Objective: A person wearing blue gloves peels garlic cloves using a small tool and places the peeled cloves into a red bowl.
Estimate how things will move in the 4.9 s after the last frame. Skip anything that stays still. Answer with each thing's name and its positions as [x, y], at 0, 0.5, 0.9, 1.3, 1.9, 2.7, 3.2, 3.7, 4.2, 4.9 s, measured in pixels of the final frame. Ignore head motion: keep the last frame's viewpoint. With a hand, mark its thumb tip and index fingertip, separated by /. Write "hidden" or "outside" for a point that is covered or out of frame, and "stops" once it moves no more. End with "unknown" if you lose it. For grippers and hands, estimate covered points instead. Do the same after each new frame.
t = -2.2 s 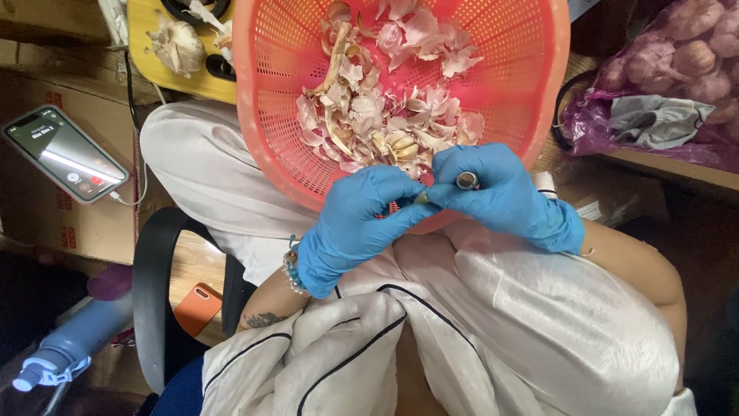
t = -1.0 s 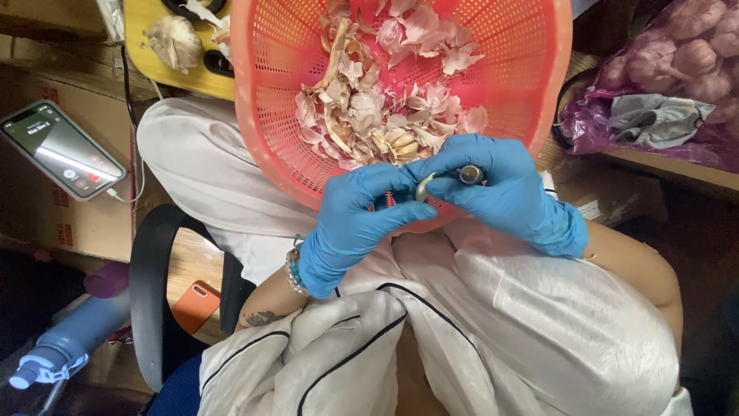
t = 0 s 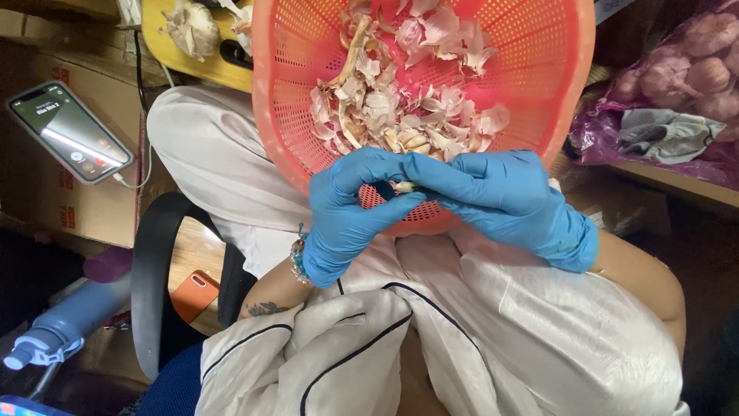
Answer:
small paring knife: [452, 167] [444, 173] [439, 178] hidden hidden hidden hidden hidden hidden hidden
slender garlic clove: [403, 186] [415, 181] [415, 172] [421, 176] [417, 164] [417, 174] [424, 172] [423, 177] [424, 170] [420, 177]
left hand: [421, 195]/[408, 172] [421, 190]/[414, 168] [416, 179]/[412, 154] [421, 191]/[417, 169] [430, 179]/[417, 152] [435, 190]/[419, 163] [433, 187]/[421, 161] [434, 191]/[421, 169] [427, 190]/[417, 164] [423, 186]/[417, 168]
right hand: [441, 189]/[416, 166] [446, 182]/[424, 157] [446, 193]/[432, 139] [452, 183]/[432, 155] [451, 178]/[429, 148] [444, 191]/[422, 158] [459, 171]/[436, 135] [449, 184]/[429, 146] [448, 167]/[428, 134] [448, 192]/[424, 153]

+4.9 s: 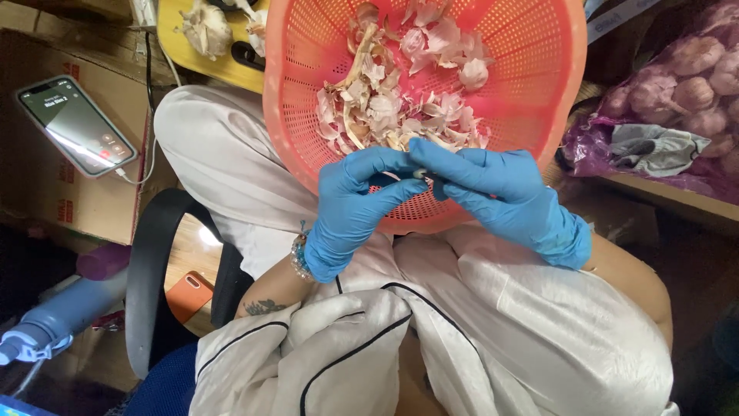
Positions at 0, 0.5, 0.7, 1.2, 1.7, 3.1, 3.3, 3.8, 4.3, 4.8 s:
small paring knife: hidden hidden hidden hidden hidden [538, 148] [525, 148] [496, 147] [475, 164] [455, 180]
slender garlic clove: [420, 173] [427, 177] [421, 169] [422, 180] hidden hidden hidden [416, 137] [393, 177] [401, 182]
left hand: [422, 183]/[418, 165] [432, 185]/[428, 167] [424, 183]/[419, 140] [423, 190]/[420, 171] [431, 182]/[432, 149] [393, 57]/[398, 51] [392, 37]/[397, 41] [419, 149]/[428, 121] [406, 187]/[398, 170] [420, 188]/[410, 161]
right hand: [447, 188]/[425, 151] [456, 146]/[438, 117] [458, 164]/[450, 123] [444, 177]/[422, 159] [455, 159]/[438, 131] [531, 152]/[533, 113] [533, 155]/[529, 116] [491, 157]/[491, 94] [444, 193]/[415, 176] [447, 195]/[424, 182]

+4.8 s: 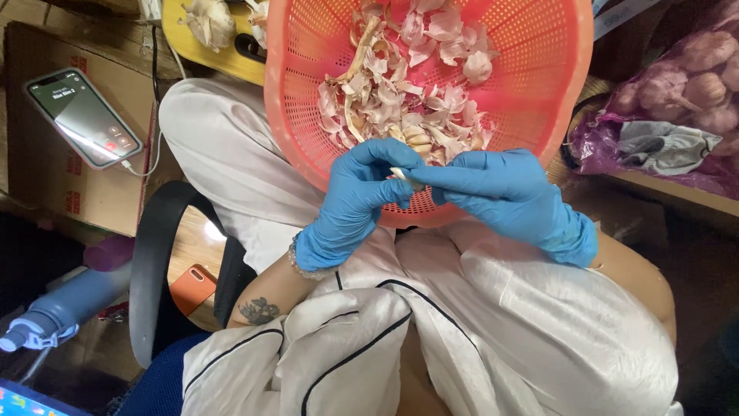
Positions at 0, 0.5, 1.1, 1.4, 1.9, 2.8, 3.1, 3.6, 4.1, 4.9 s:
small paring knife: [455, 174] [436, 189] hidden hidden hidden [461, 154] [464, 185] [482, 216] [541, 225] [497, 241]
slender garlic clove: [402, 176] [402, 181] [405, 185] [401, 184] [408, 181] [416, 162] hidden hidden hidden hidden
left hand: [421, 182]/[411, 155] [417, 189]/[405, 163] [416, 194]/[410, 170] [411, 188]/[408, 167] [428, 199]/[420, 180] [421, 173]/[428, 141] [419, 158]/[441, 148] [453, 177]/[452, 175] [473, 226]/[475, 201] [468, 222]/[464, 203]
right hand: [448, 189]/[425, 176] [439, 198]/[414, 159] [445, 192]/[423, 170] [436, 202]/[416, 170] [452, 195]/[432, 176] [462, 157]/[462, 83] [459, 181]/[437, 104] [464, 211]/[441, 122] [492, 171]/[498, 271] [583, 191]/[527, 253]

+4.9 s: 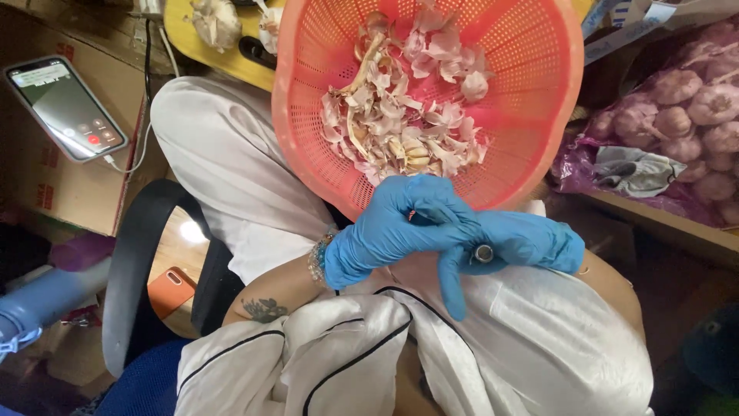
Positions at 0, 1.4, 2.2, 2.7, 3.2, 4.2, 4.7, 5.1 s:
small paring knife: [484, 253] [530, 168] [451, 206] [446, 191] [473, 180] [546, 149] [548, 158] [540, 161]
slender garlic clove: hidden [397, 175] [408, 187] [415, 194] hidden hidden hidden hidden
partial garlic bulb: [412, 154] [412, 154] [412, 154] [412, 154] [412, 154] [412, 154] [412, 154] [426, 134]
dry garlic stalk: [367, 62] [367, 62] [367, 62] [367, 62] [367, 62] [367, 62] [388, 38] [381, 43]
left hand: [468, 235]/[464, 218] [400, 173]/[432, 123] [420, 201]/[403, 192] [430, 175]/[437, 150] [388, 150]/[404, 151] [384, 174]/[389, 166] [410, 165]/[411, 132] [417, 172]/[423, 152]
right hand: [564, 210]/[511, 266] [488, 163]/[458, 118] [432, 212]/[420, 196] [423, 200]/[420, 184] [669, 102]/[674, 85] [505, 157]/[490, 91] [509, 153]/[486, 115] [494, 163]/[478, 124]

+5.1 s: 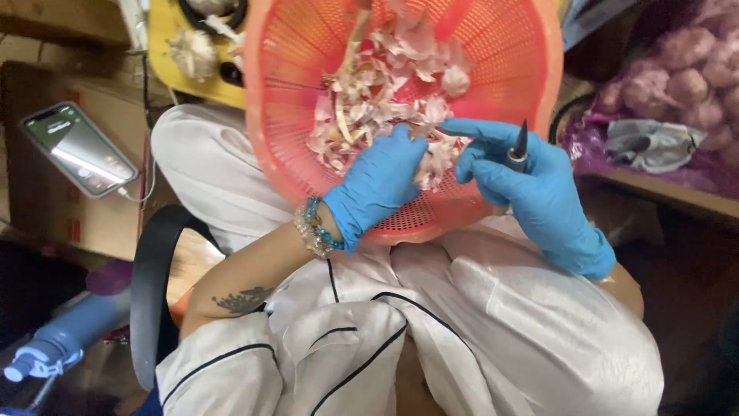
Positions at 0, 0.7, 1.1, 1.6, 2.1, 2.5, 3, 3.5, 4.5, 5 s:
small paring knife: [517, 156] [476, 191] [491, 201] [497, 190] [478, 173] [488, 147] [466, 149] [501, 138] [443, 189] [433, 208]
partial garlic bulb: [416, 134] [427, 173] [444, 191] [406, 157] [386, 119] stops
plump garlic clove: hidden hidden hidden [461, 180] [435, 189] [383, 127] [405, 154] [426, 179] [404, 180] [405, 188]
left hand: [410, 174]/[414, 153] [425, 175]/[449, 167] [436, 181]/[446, 160] [411, 151]/[406, 135] [442, 193]/[450, 162] [386, 143]/[391, 110] [418, 175]/[428, 137] [426, 192]/[428, 179] [408, 184]/[413, 159] [402, 191]/[411, 168]
right hand: [469, 164]/[451, 124] [436, 211]/[435, 137] [428, 216]/[441, 165] [439, 181]/[436, 149] [438, 167]/[433, 182] [454, 169]/[437, 121] [447, 165]/[432, 122] [470, 155]/[466, 150] [438, 201]/[424, 151] [433, 217]/[408, 165]

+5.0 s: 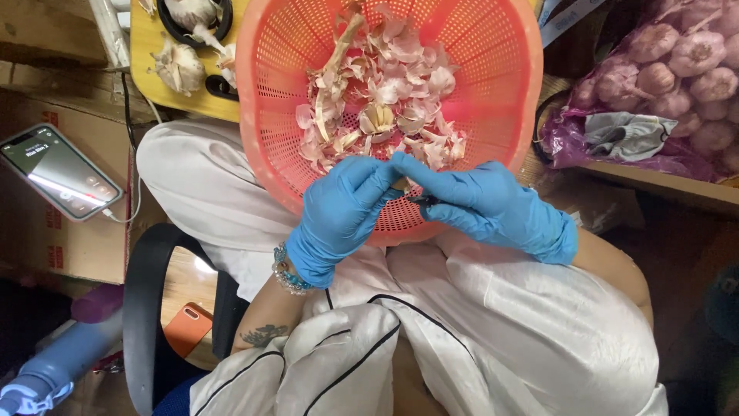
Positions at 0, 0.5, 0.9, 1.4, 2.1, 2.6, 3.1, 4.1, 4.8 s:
small paring knife: [428, 201] [416, 200] [431, 200] [441, 188] [430, 194] [422, 199] [425, 187] [429, 172] [423, 188]
plump garlic clove: [400, 184] [403, 192] [406, 199] [408, 201] [394, 178] [399, 181] [406, 185] [363, 152] [389, 187]
left hand: [397, 187]/[405, 163] [392, 193]/[399, 177] [407, 202]/[412, 178] [409, 195]/[415, 172] [393, 186]/[390, 160] [394, 183]/[397, 158] [401, 183]/[404, 164] [373, 155]/[376, 141] [410, 203]/[401, 176]
right hand: [429, 210]/[402, 160] [427, 207]/[396, 182] [438, 207]/[413, 187] [446, 196]/[421, 174] [428, 169]/[404, 120] [429, 205]/[401, 168] [429, 193]/[405, 170] [434, 182]/[407, 156] [426, 200]/[401, 155]

